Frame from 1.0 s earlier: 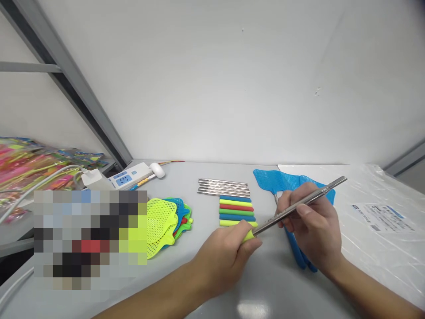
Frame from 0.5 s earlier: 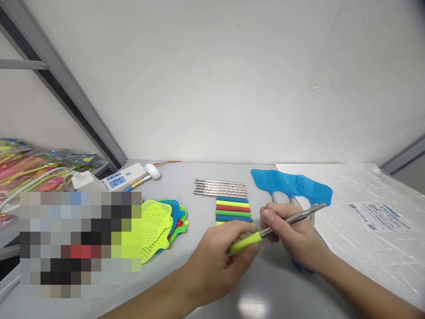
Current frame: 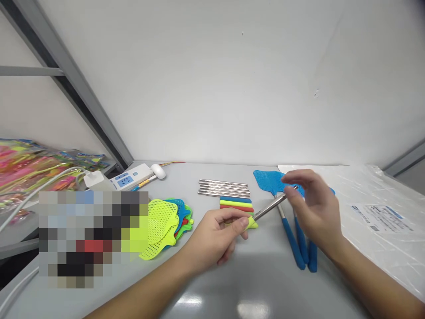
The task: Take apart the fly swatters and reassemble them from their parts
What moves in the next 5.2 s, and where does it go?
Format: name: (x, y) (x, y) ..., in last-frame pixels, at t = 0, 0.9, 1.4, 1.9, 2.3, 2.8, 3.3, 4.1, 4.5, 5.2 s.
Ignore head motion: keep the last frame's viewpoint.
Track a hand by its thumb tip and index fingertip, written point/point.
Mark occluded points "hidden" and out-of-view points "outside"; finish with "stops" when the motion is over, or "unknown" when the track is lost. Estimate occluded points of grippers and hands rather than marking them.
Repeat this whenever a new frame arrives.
lime green handle grip: (248, 223) (234, 233) (239, 239) outside outside (110, 306) (193, 278) (200, 277) (205, 279) (211, 281)
telescopic metal rod: (275, 203) (254, 233) (180, 250) (67, 276) (118, 295) (126, 251) (215, 245) (221, 248) (226, 254) (228, 263)
lime green swatter head: (153, 225) (153, 225) (153, 225) (153, 225) (152, 240) (184, 237) (218, 223) (271, 201) (275, 206) (286, 219)
left hand: (250, 218)/(253, 222) (224, 201)/(238, 222) (248, 257)/(237, 260) outside outside (109, 303)/(137, 312) (203, 278)/(199, 295) (206, 281)/(204, 292) (210, 286)/(216, 269) (213, 289)/(218, 276)
right hand: (284, 189)/(285, 180) (261, 229)/(268, 242) (250, 230)/(256, 239) (150, 254)/(136, 228) (141, 283)/(139, 262) (182, 285)/(168, 277) unknown

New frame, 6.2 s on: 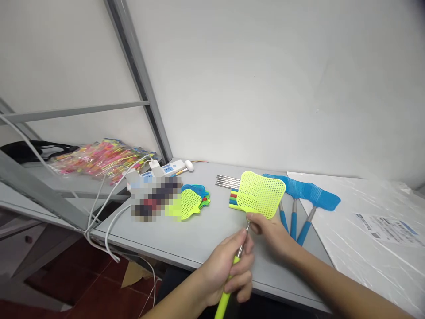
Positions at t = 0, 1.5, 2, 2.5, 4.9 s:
lime green handle grip: (224, 297) outside hidden hidden (181, 228)
telescopic metal rod: (243, 241) (261, 217) (265, 209) (262, 212) (238, 229)
lime green swatter head: (260, 195) (313, 157) (309, 150) (327, 144) (300, 227)
left hand: (244, 226)/(253, 247) (228, 254)/(225, 285) (230, 253)/(224, 285) (193, 277)/(189, 308) (165, 217)/(159, 220)
right hand: (247, 211)/(257, 230) (260, 194)/(266, 217) (248, 206)/(259, 231) (265, 191)/(274, 215) (284, 219)/(256, 209)

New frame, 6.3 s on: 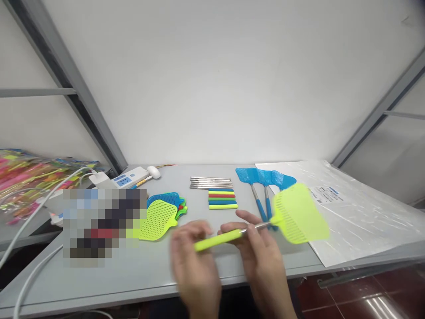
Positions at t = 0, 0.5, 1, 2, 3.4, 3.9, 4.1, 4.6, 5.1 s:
lime green handle grip: (218, 239) (289, 200) (283, 207) (270, 221) hidden hidden hidden hidden hidden
telescopic metal rod: (256, 227) (287, 186) (265, 185) (256, 191) hidden hidden hidden hidden hidden
lime green swatter head: (299, 214) (284, 162) (261, 174) (255, 176) stops
lime green swatter head: (154, 221) (154, 221) (154, 221) (154, 221) (150, 222) (188, 237) (212, 235) (219, 241) (219, 241)
telescopic metal rod: hidden hidden hidden hidden (209, 192) (245, 176) (249, 178) (250, 180) (257, 176)
left hand: (180, 235)/(198, 239) (258, 236)/(259, 243) (245, 231)/(245, 233) (240, 232)/(241, 234) (153, 244)/(162, 229) (172, 238)/(171, 228) (198, 225)/(201, 217) (197, 225)/(206, 218) (212, 215)/(213, 215)
right hand: (254, 223)/(243, 213) (285, 196)/(289, 191) (269, 193)/(267, 188) (261, 188)/(258, 187) (223, 200)/(227, 202) (247, 183)/(241, 187) (246, 181)/(241, 186) (242, 183)/(240, 188) (249, 180)/(247, 185)

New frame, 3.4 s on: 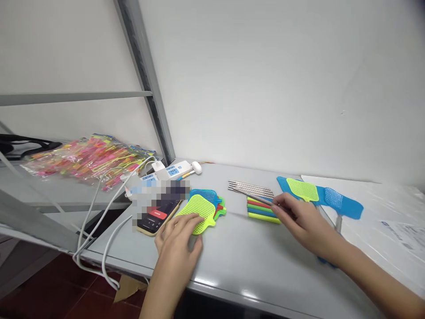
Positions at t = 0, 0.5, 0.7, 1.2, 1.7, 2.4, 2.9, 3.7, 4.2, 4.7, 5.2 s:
lime green swatter head: (197, 213) (250, 246) (270, 249) (281, 261) stops
telescopic metal rod: (256, 197) (304, 188) (311, 191) (310, 194) (322, 191) (326, 191) (329, 202) (318, 213) (264, 273) (255, 235) (231, 222)
lime green handle grip: (264, 218) (264, 218) (264, 218) (264, 218) (267, 219) (279, 225) (267, 238) (270, 236) (245, 277) (202, 288) (198, 268)
left hand: (197, 234)/(205, 221) (227, 239)/(228, 229) (249, 231)/(252, 223) (239, 228)/(246, 222) (254, 222)/(254, 221) (283, 221)/(281, 221) (284, 234)/(279, 234) (278, 236)/(282, 237) (231, 257)/(248, 271) (190, 242)/(199, 274) (212, 264)/(208, 279)
right hand: (273, 209)/(275, 212) (308, 197)/(296, 199) (308, 194)/(297, 198) (300, 196)/(293, 200) (311, 193)/(304, 198) (315, 194)/(306, 199) (315, 209)/(307, 210) (300, 223)/(289, 212) (309, 206)/(301, 247) (247, 213)/(229, 254) (221, 206)/(210, 230)

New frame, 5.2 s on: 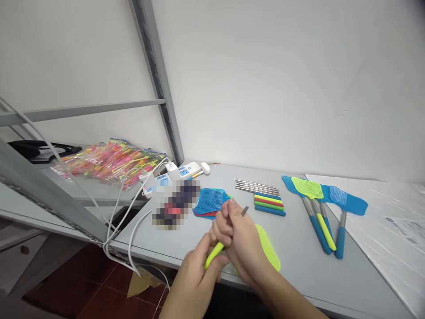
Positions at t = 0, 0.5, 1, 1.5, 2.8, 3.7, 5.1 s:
lime green swatter head: (266, 249) (254, 260) (316, 245) (327, 244) outside outside outside
telescopic metal rod: (242, 213) (235, 221) (261, 222) (269, 234) (339, 279) outside outside
lime green handle grip: (213, 254) (220, 239) (230, 233) (239, 229) hidden hidden outside
left hand: (226, 249)/(224, 262) (226, 238)/(229, 227) (243, 230)/(249, 223) (246, 234)/(255, 229) (311, 285)/(309, 274) outside (401, 311)/outside
right hand: (235, 197)/(226, 218) (239, 300)/(246, 230) (320, 233)/(319, 236) (337, 226)/(339, 229) outside outside (391, 280)/(328, 265)

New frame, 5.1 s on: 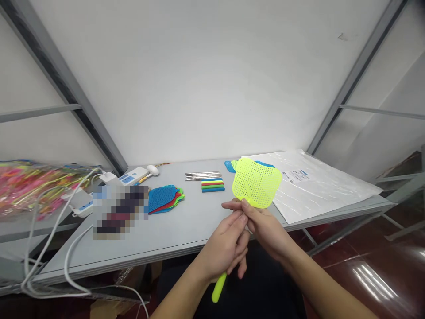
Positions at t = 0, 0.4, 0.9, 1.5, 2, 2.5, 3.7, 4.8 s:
lime green swatter head: (256, 183) (290, 171) (308, 172) (375, 162) (365, 170) (414, 158) (318, 191) (271, 197)
telescopic metal rod: (248, 228) (257, 223) (259, 227) (273, 226) (266, 216) (276, 207) (217, 227) (236, 221)
lime green handle grip: (219, 287) hidden hidden hidden (110, 308) (162, 259) (124, 263) (210, 242)
left hand: (248, 214)/(253, 227) (241, 257)/(236, 283) (231, 267)/(224, 301) (200, 288)/(193, 307) (190, 259)/(186, 274) (167, 259)/(158, 274) (80, 262)/(87, 256) (210, 238)/(208, 238)
right hand: (243, 201)/(226, 208) (278, 176)/(271, 188) (272, 204)/(260, 217) (322, 173)/(322, 181) (266, 211)/(254, 219) (306, 184)/(299, 190) (292, 184)/(267, 184) (248, 200)/(236, 187)

